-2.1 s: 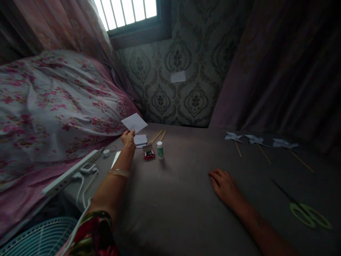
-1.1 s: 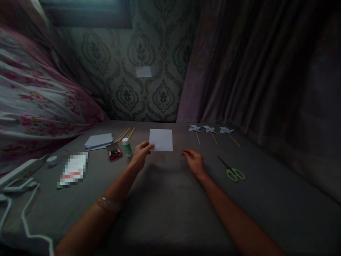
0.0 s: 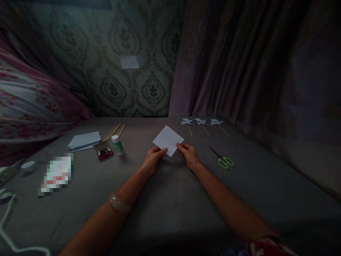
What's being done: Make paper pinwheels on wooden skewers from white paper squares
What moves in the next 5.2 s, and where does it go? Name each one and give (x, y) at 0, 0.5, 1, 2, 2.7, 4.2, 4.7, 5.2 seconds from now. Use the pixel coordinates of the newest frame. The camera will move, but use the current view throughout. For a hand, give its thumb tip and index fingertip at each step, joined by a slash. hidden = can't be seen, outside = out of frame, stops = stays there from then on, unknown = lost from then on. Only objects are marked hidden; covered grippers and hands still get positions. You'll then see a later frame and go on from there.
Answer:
white paper square: (168, 140) (154, 137) (154, 136) (146, 131) (150, 132) stops
green-handled scissors: (221, 159) hidden hidden (171, 139) (164, 156) stops
left hand: (169, 149)/(166, 149) (158, 144)/(154, 147) (159, 146)/(155, 148) (153, 140)/(149, 144) (154, 141)/(151, 144) stops
right hand: (176, 144)/(177, 147) (201, 149)/(201, 150) unknown

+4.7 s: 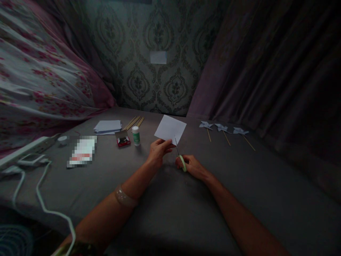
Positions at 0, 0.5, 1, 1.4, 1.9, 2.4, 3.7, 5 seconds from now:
white paper square: (170, 130) (170, 130) (170, 129) (170, 129) (170, 129) (171, 130) (170, 131) (177, 136)
green-handled scissors: (180, 156) (180, 155) (179, 155) (179, 155) (179, 154) (180, 154) (179, 154) (207, 141)
right hand: (174, 159)/(177, 167) (174, 159)/(178, 168) (173, 160)/(180, 168) (172, 160)/(180, 168) (173, 160)/(180, 168) (173, 159)/(180, 167) (174, 159)/(181, 167) (198, 143)/(198, 149)

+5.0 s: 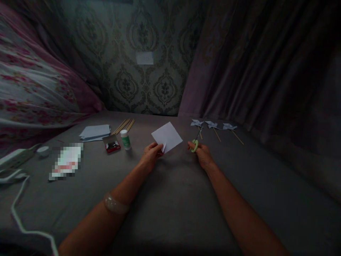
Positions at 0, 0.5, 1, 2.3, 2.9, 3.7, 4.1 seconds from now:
white paper square: (167, 137) (174, 145) (174, 146) (163, 131) (158, 127) (159, 130) (158, 131)
green-handled scissors: (197, 139) (193, 141) (192, 142) (184, 144) (171, 156) stops
right hand: (188, 142)/(189, 148) (185, 145)/(185, 148) (184, 147)/(184, 148) (176, 147)/(179, 154) (166, 163)/(171, 167) stops

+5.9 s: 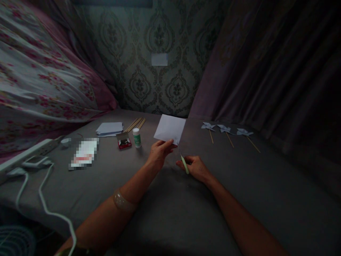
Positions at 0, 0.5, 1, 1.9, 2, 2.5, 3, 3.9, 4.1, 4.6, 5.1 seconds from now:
white paper square: (170, 129) (170, 129) (174, 130) (174, 130) (174, 130) (174, 130) (166, 128) (184, 144) (184, 146) (184, 145) (183, 141)
green-handled scissors: (182, 156) (182, 156) (183, 155) (183, 155) (183, 155) (183, 155) (184, 156) (208, 143) (208, 143) (204, 144) (204, 144)
left hand: (175, 140)/(171, 142) (176, 140)/(171, 143) (178, 143)/(175, 144) (178, 143)/(175, 144) (178, 143)/(175, 144) (176, 141)/(173, 144) (172, 138)/(167, 142) (179, 148)/(177, 146) stops
right hand: (175, 163)/(182, 169) (175, 163)/(181, 168) (176, 161)/(180, 166) (176, 160)/(182, 167) (176, 160)/(182, 167) (176, 161)/(184, 167) (177, 161)/(181, 166) (198, 144)/(198, 150) (198, 146)/(198, 150) (195, 148)/(195, 150) (193, 147)/(194, 148)

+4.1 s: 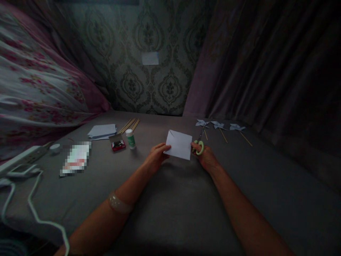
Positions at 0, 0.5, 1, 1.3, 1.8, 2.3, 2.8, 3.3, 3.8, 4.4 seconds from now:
white paper square: (178, 144) (178, 144) (177, 139) (177, 139) (176, 138) (163, 130) stops
green-handled scissors: (201, 140) (198, 141) (198, 141) (197, 141) (196, 141) (182, 151) (177, 157) stops
left hand: (173, 146)/(171, 146) (172, 145)/(169, 145) (173, 144)/(169, 145) (177, 147)/(173, 148) (178, 148)/(175, 148) (168, 139)/(162, 142) stops
right hand: (191, 143)/(192, 147) (189, 146)/(189, 148) (187, 145)/(188, 146) (187, 144)/(188, 146) (185, 144)/(187, 147) (175, 153)/(178, 161) (170, 162)/(175, 169) stops

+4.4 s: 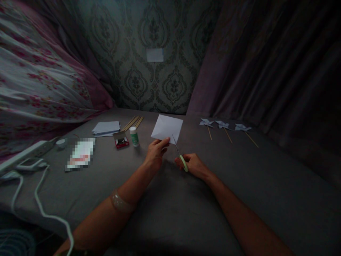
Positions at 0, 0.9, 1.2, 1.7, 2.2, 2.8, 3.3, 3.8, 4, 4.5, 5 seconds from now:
white paper square: (167, 129) (167, 128) (171, 129) (172, 132) (173, 132) (173, 131) (173, 132) (169, 129) (165, 128) (177, 137) (180, 141)
green-handled scissors: (180, 154) (180, 154) (181, 153) (182, 153) (182, 153) (182, 153) (182, 153) (181, 155) (186, 150) (204, 141) (204, 140)
left hand: (172, 138)/(167, 141) (172, 138)/(167, 141) (175, 141)/(170, 143) (176, 142)/(172, 144) (176, 141)/(171, 144) (175, 141)/(169, 143) (174, 141)/(170, 143) (173, 139)/(166, 143) (170, 138)/(163, 142) (173, 144)/(170, 143) (175, 146)/(174, 145)
right hand: (173, 160)/(181, 168) (173, 159)/(181, 167) (173, 159)/(181, 166) (174, 158)/(181, 166) (174, 157)/(181, 166) (174, 157)/(181, 166) (174, 158)/(181, 166) (173, 160)/(180, 167) (178, 152)/(182, 160) (196, 139)/(193, 148) (196, 140)/(193, 146)

